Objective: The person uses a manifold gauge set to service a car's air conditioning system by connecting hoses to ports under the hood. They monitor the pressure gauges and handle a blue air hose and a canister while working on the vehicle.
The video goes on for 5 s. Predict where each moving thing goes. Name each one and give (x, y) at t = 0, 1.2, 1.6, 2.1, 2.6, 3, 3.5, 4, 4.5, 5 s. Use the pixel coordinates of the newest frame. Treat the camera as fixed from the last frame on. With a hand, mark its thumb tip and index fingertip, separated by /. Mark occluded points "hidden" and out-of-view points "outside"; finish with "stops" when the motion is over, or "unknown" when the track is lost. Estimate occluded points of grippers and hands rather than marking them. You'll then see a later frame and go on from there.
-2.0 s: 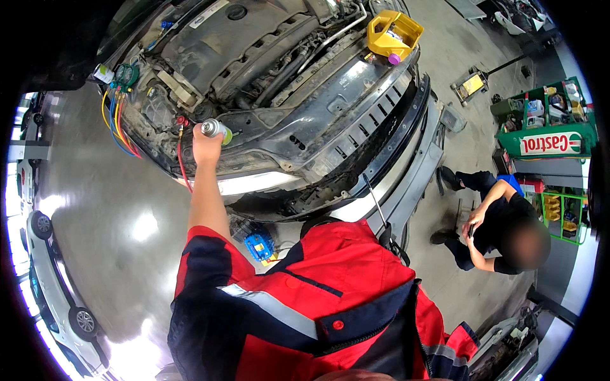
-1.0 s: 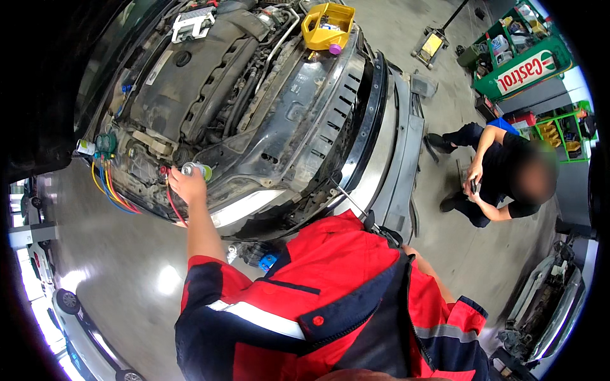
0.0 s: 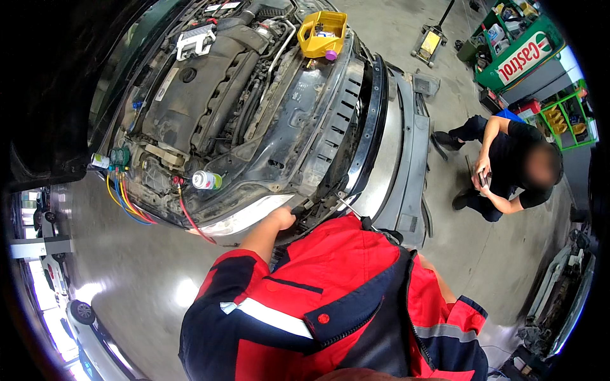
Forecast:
long black-handled screwdriver: (356, 212) (354, 212) (354, 212) (354, 211) (354, 212) (354, 212) (354, 212) (358, 217) (358, 215) (363, 223)
left hand: (292, 217)/(288, 213) (308, 227)/(304, 222) (305, 225)/(300, 221) (306, 226)/(301, 222) (306, 225)/(302, 221) (306, 225)/(302, 221) (305, 223)/(301, 219) (308, 222)/(305, 217) (314, 219)/(310, 216) (296, 254)/(292, 249)
right hand: (399, 258)/(401, 254) (398, 259)/(400, 254) (398, 259)/(400, 255) (399, 258)/(402, 253) (397, 259)/(400, 254) (397, 260)/(399, 254) (396, 258)/(399, 255) (401, 262)/(401, 261) (390, 231)/(388, 230) (396, 247)/(394, 246)

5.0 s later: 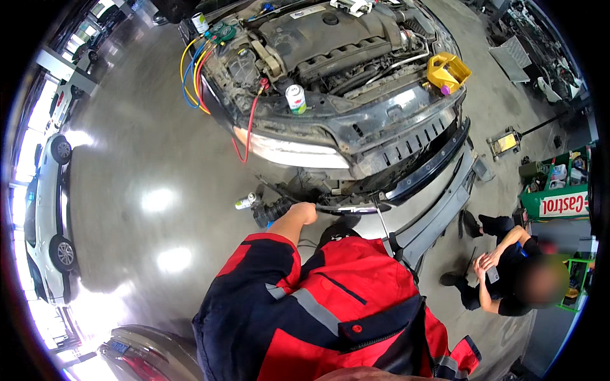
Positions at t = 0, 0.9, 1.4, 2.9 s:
long black-handled screwdriver: (386, 229) (346, 285) hidden (208, 180)
left hand: (314, 215)/(311, 210) (254, 312)/(255, 305) (195, 316)/(196, 315) (133, 184)/(135, 183)
right hand: (400, 266)/(397, 264) (351, 313)/(353, 315) (285, 310)/(295, 307) (204, 202)/(212, 202)

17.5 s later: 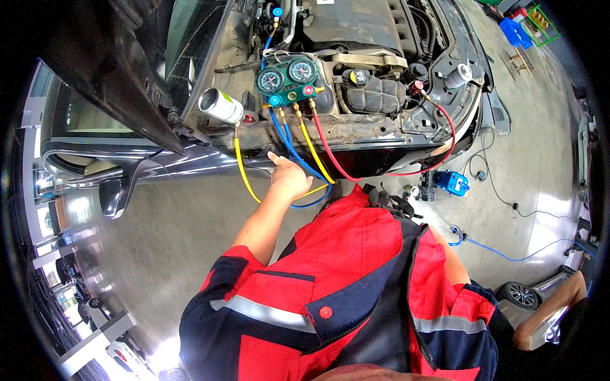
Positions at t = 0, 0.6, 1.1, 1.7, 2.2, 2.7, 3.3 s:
left hand: (310, 180)/(285, 162) (309, 181)/(285, 159) (304, 185)/(285, 162) (300, 180)/(282, 153) (303, 179)/(284, 154) (302, 178)/(286, 160) (299, 174)/(281, 156)

